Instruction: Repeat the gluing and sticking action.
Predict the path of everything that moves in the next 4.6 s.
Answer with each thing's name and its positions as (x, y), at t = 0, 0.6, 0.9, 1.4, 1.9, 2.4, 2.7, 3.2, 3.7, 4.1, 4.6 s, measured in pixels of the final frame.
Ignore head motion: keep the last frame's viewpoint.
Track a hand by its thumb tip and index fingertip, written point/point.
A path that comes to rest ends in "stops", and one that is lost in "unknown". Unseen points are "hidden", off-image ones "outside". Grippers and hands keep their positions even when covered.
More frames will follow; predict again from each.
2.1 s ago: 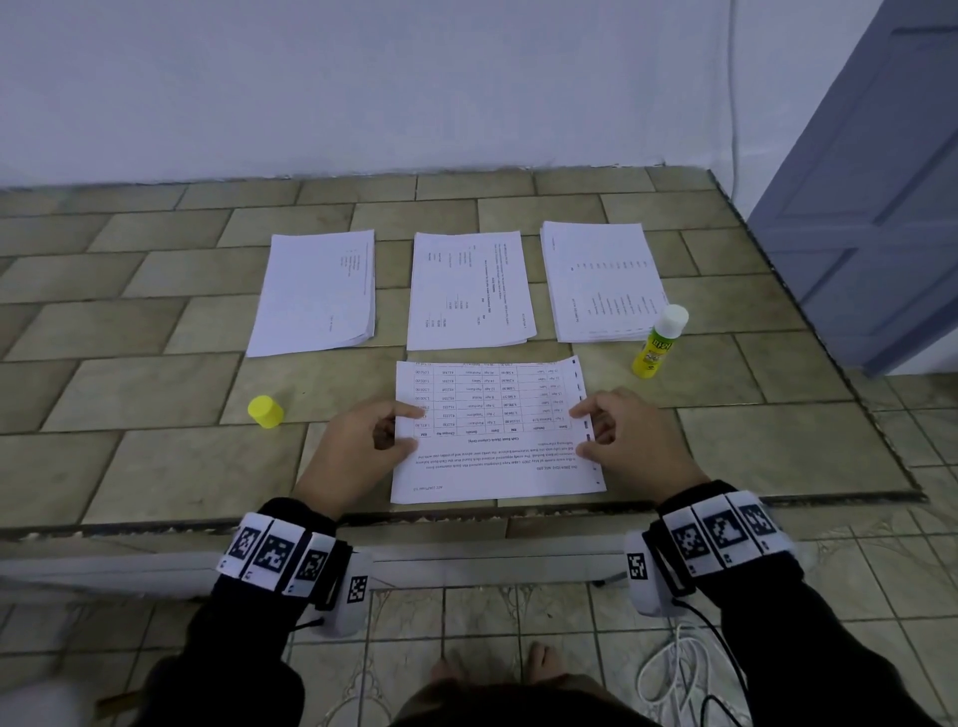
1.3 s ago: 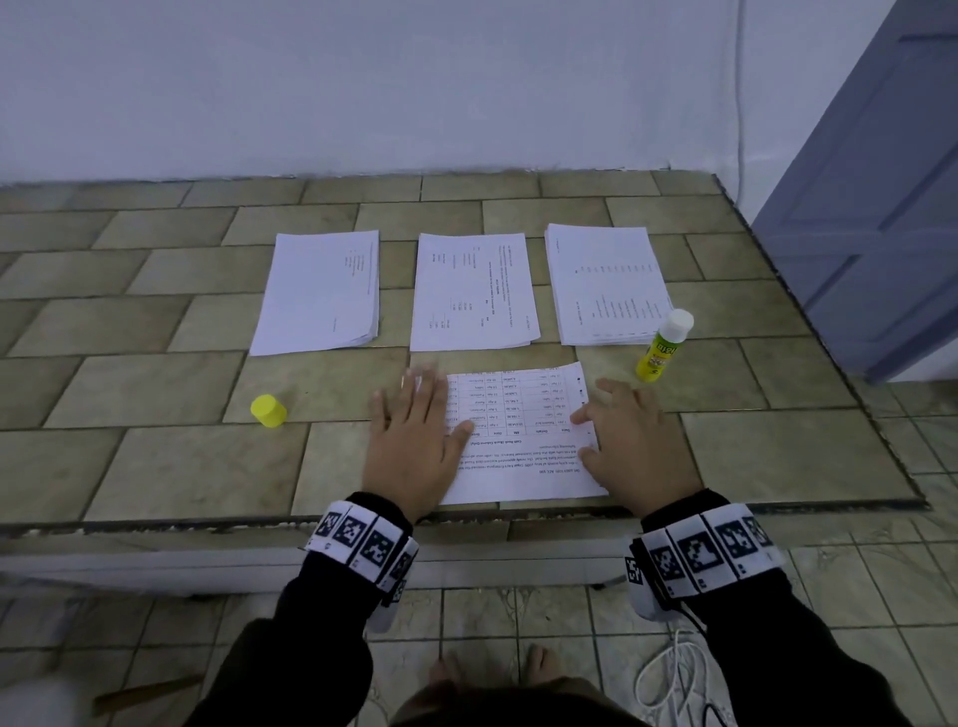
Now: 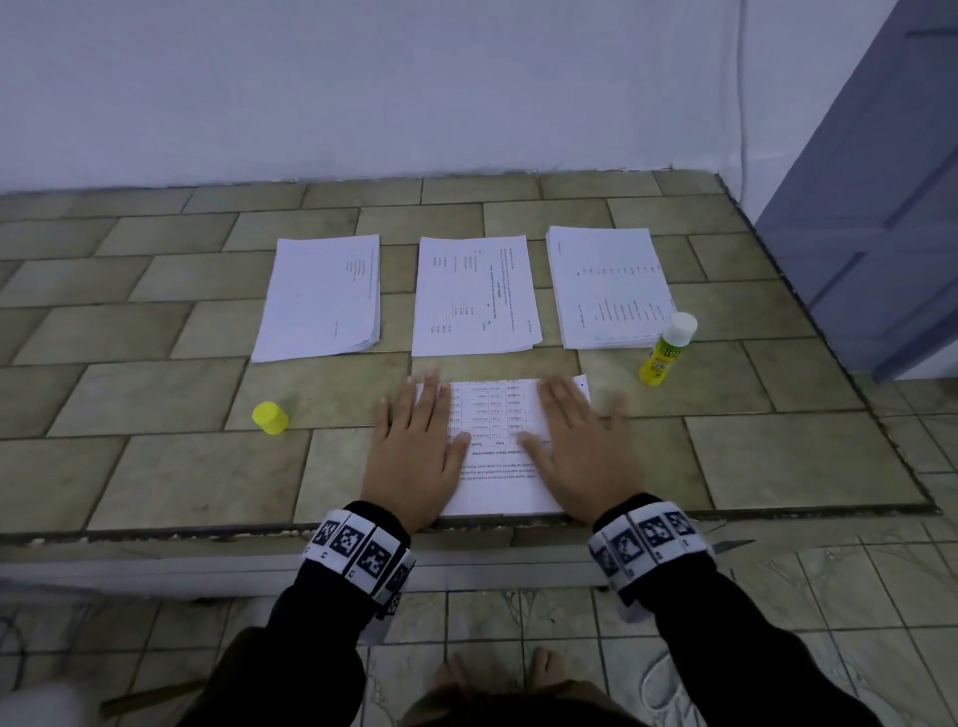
sheet with table and paragraph: (501, 447) (502, 446) (503, 446) (504, 449) (513, 441) (490, 292) (472, 296) stops
left hand: (465, 430)/(445, 384) (462, 433)/(444, 396) (466, 434)/(444, 389) (480, 439)/(451, 383) (466, 427)/(427, 365) (475, 437)/(457, 380) (477, 443)/(458, 390) (476, 444)/(459, 394) (359, 295)/(347, 278) (362, 331)/(325, 330) (338, 286)/(312, 285)
right hand: (518, 430)/(534, 382) (469, 445)/(483, 405) (551, 429)/(567, 379) (568, 392)/(563, 380) (590, 362)/(582, 370) (551, 316)/(545, 308) (531, 327)/(527, 313) (519, 331)/(525, 314) (614, 303)/(698, 254) (631, 332)/(693, 304) (660, 351)/(674, 331)

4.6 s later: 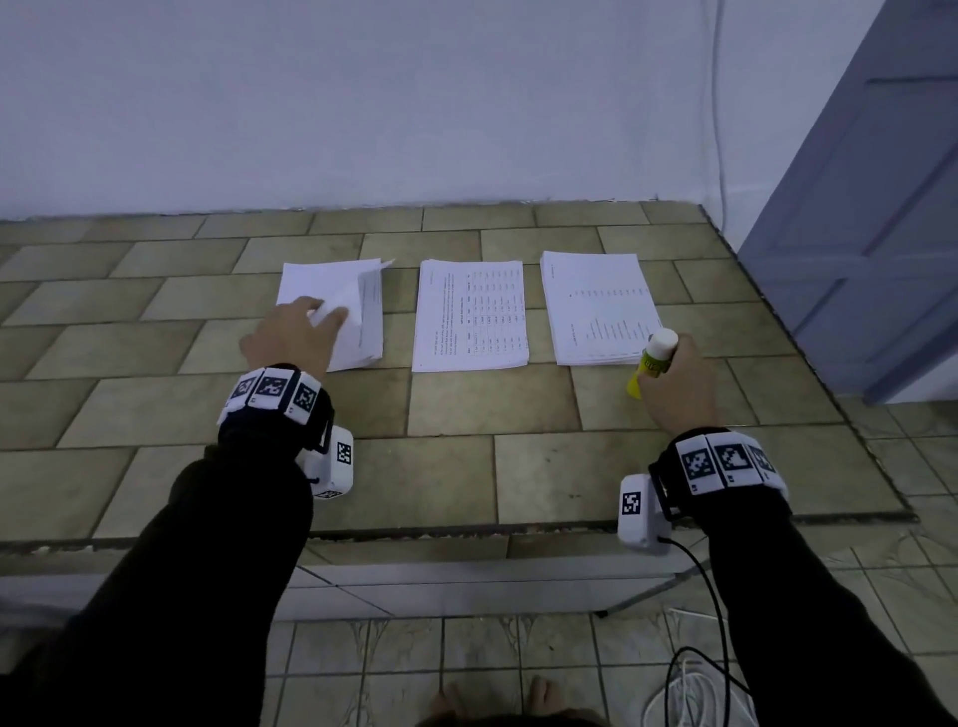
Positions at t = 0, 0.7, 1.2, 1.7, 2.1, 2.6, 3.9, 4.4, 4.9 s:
yellow glue stick: (653, 363) (642, 362) (564, 358) (457, 367) (434, 370) (432, 369) (427, 411) (497, 406) (598, 402)
mostly blank printed sheet: (325, 306) (523, 447) (509, 453) (498, 452) stops
left hand: (342, 306)/(317, 305) (455, 496)/(480, 453) (454, 451)/(437, 394) (456, 457)/(424, 401) (455, 456)/(423, 402) (454, 458)/(422, 402) (462, 465)/(434, 401) (459, 464)/(428, 403) (443, 451)/(428, 403)
right hand: (647, 367)/(659, 348) (641, 372)/(653, 349) (570, 376)/(569, 346) (453, 386)/(458, 351) (442, 391)/(444, 371) (436, 385)/(444, 359) (422, 433)/(434, 421) (501, 424)/(511, 421) (585, 413)/(596, 409)

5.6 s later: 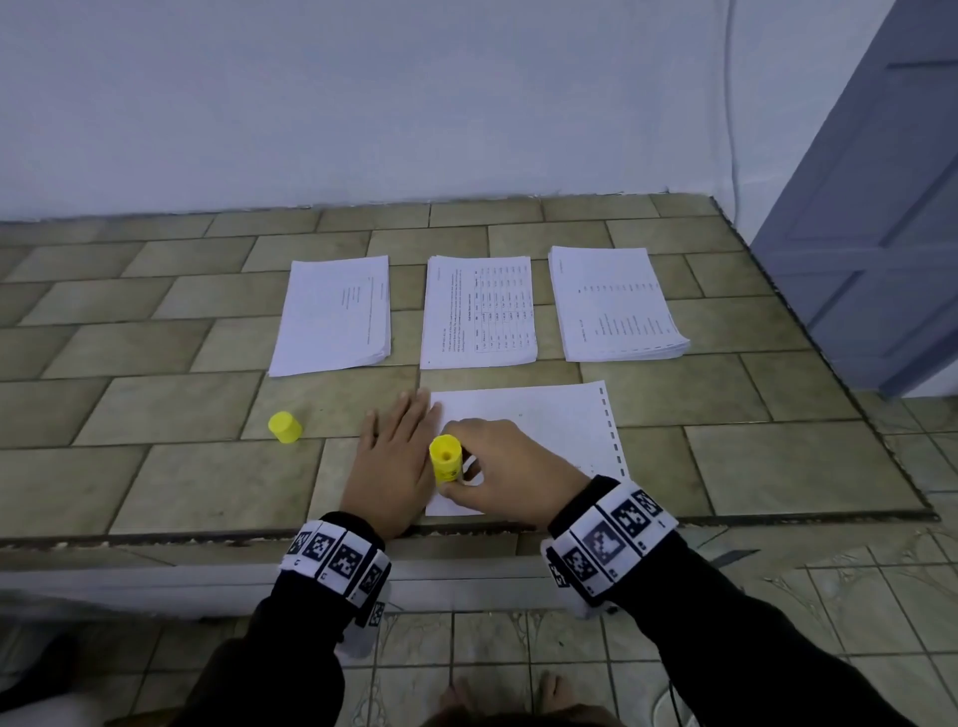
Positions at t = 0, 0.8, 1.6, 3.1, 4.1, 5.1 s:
yellow glue stick: (446, 460) (620, 450) (441, 463) (525, 461) (562, 405) (580, 367)
left hand: (443, 448)/(439, 403) (437, 442)/(437, 399) (450, 449)/(442, 403) (463, 465)/(439, 398) (474, 471)/(428, 397) (465, 470)/(420, 395)
right hand: (440, 480)/(440, 463) (610, 471)/(609, 464) (439, 479)/(429, 455) (520, 478)/(511, 459) (554, 421)/(553, 405) (574, 388)/(577, 373)

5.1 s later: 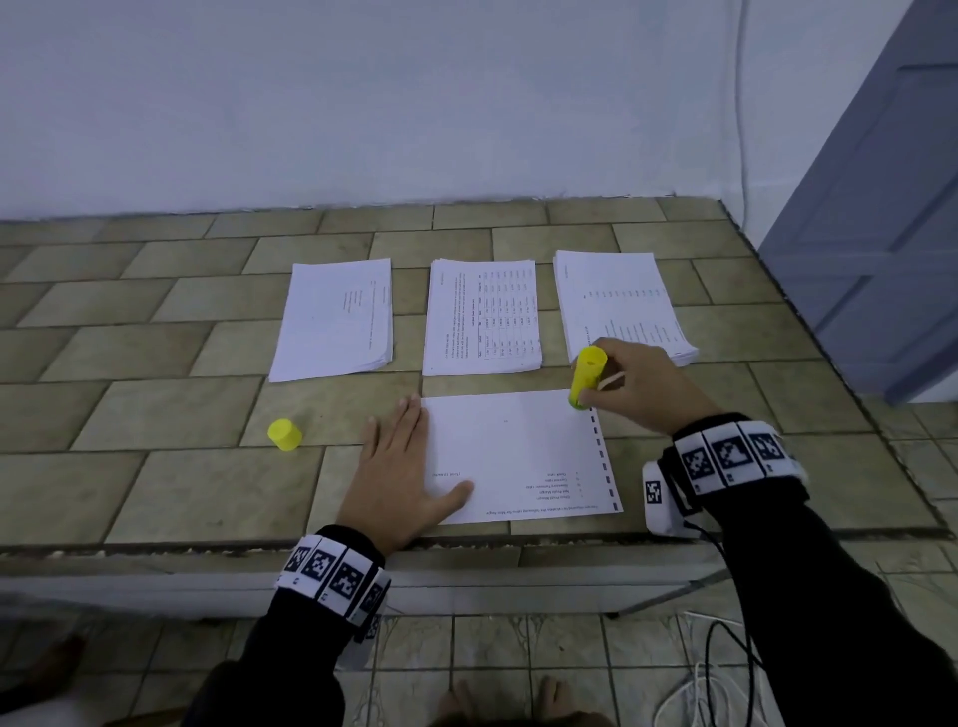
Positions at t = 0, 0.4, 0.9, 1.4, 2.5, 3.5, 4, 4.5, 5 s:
yellow glue stick: (585, 376) (611, 384) (660, 375) (674, 366) stops
sheet with two-column list: (618, 307) (618, 307) (618, 307) (618, 307) (609, 299) (494, 409) (508, 443) (505, 457) (504, 458)
left hand: (467, 480)/(422, 402) (467, 480)/(421, 404) (466, 477)/(428, 403) (461, 475)/(436, 407) (447, 461)/(435, 400) (418, 433)/(430, 398) (431, 446)/(450, 425) (428, 463)/(439, 438) (428, 465)/(436, 437)
right hand: (579, 397)/(582, 382) (601, 390)/(612, 362) (648, 382)/(667, 365) (652, 368)/(704, 335) (585, 321)/(595, 318) (576, 436)/(566, 403) (586, 458)/(579, 431) (583, 471)/(577, 442) (582, 477)/(574, 442)

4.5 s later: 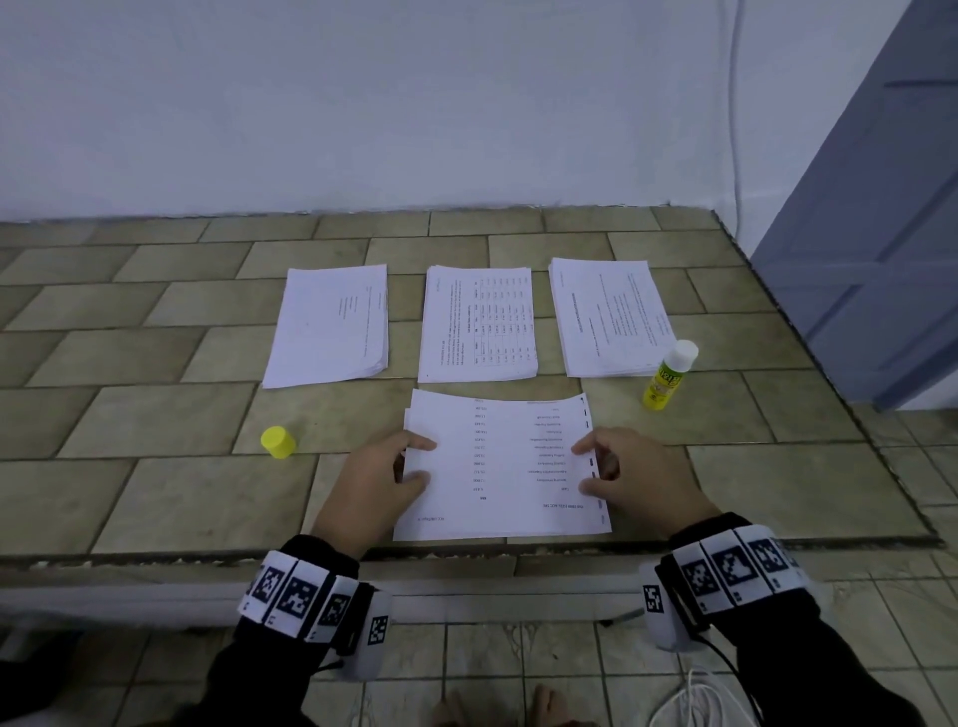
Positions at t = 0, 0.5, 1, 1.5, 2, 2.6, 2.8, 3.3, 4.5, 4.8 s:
left hand: (424, 472)/(435, 447) (424, 474)/(432, 446) (423, 476)/(430, 448) (423, 478)/(429, 449) (422, 481)/(427, 452) (453, 444)/(429, 404) (451, 445)/(431, 406) (447, 448)/(430, 416) stops
right hand: (580, 480)/(574, 451) (578, 487)/(570, 451) (583, 505)/(570, 451) (584, 506)/(569, 452) (585, 507)/(570, 454) (567, 475)/(566, 442) (492, 491)/(507, 438) (507, 464)/(528, 413) (509, 456)/(532, 418) (487, 469)/(505, 426)

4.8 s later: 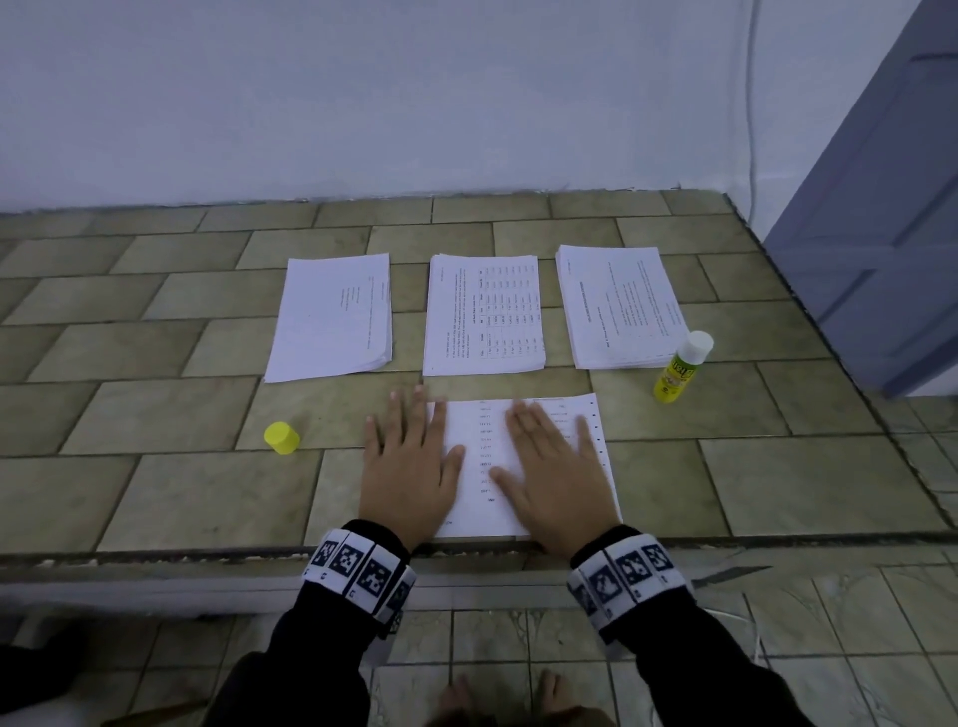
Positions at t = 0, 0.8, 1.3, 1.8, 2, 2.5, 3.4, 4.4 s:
sheet with two-column list: (504, 466) (510, 470) (514, 456) (502, 306) (486, 313) stops
sheet with small text block: (331, 315) (331, 315) (331, 315) (331, 315) (331, 315) (331, 315) (331, 312) (326, 281)
left hand: (459, 446)/(438, 410) (465, 449)/(432, 397) (465, 441)/(413, 380) (470, 447)/(434, 396) (469, 446)/(441, 401) (465, 444)/(443, 404) (378, 344)/(329, 341) (389, 302)/(370, 299)
right hand: (495, 464)/(512, 420) (575, 415)/(574, 399) (590, 383)/(585, 386) (564, 316)/(553, 315) (550, 323)/(544, 342) (535, 351)/(532, 340) (655, 366)/(692, 347) (665, 371)/(686, 348)

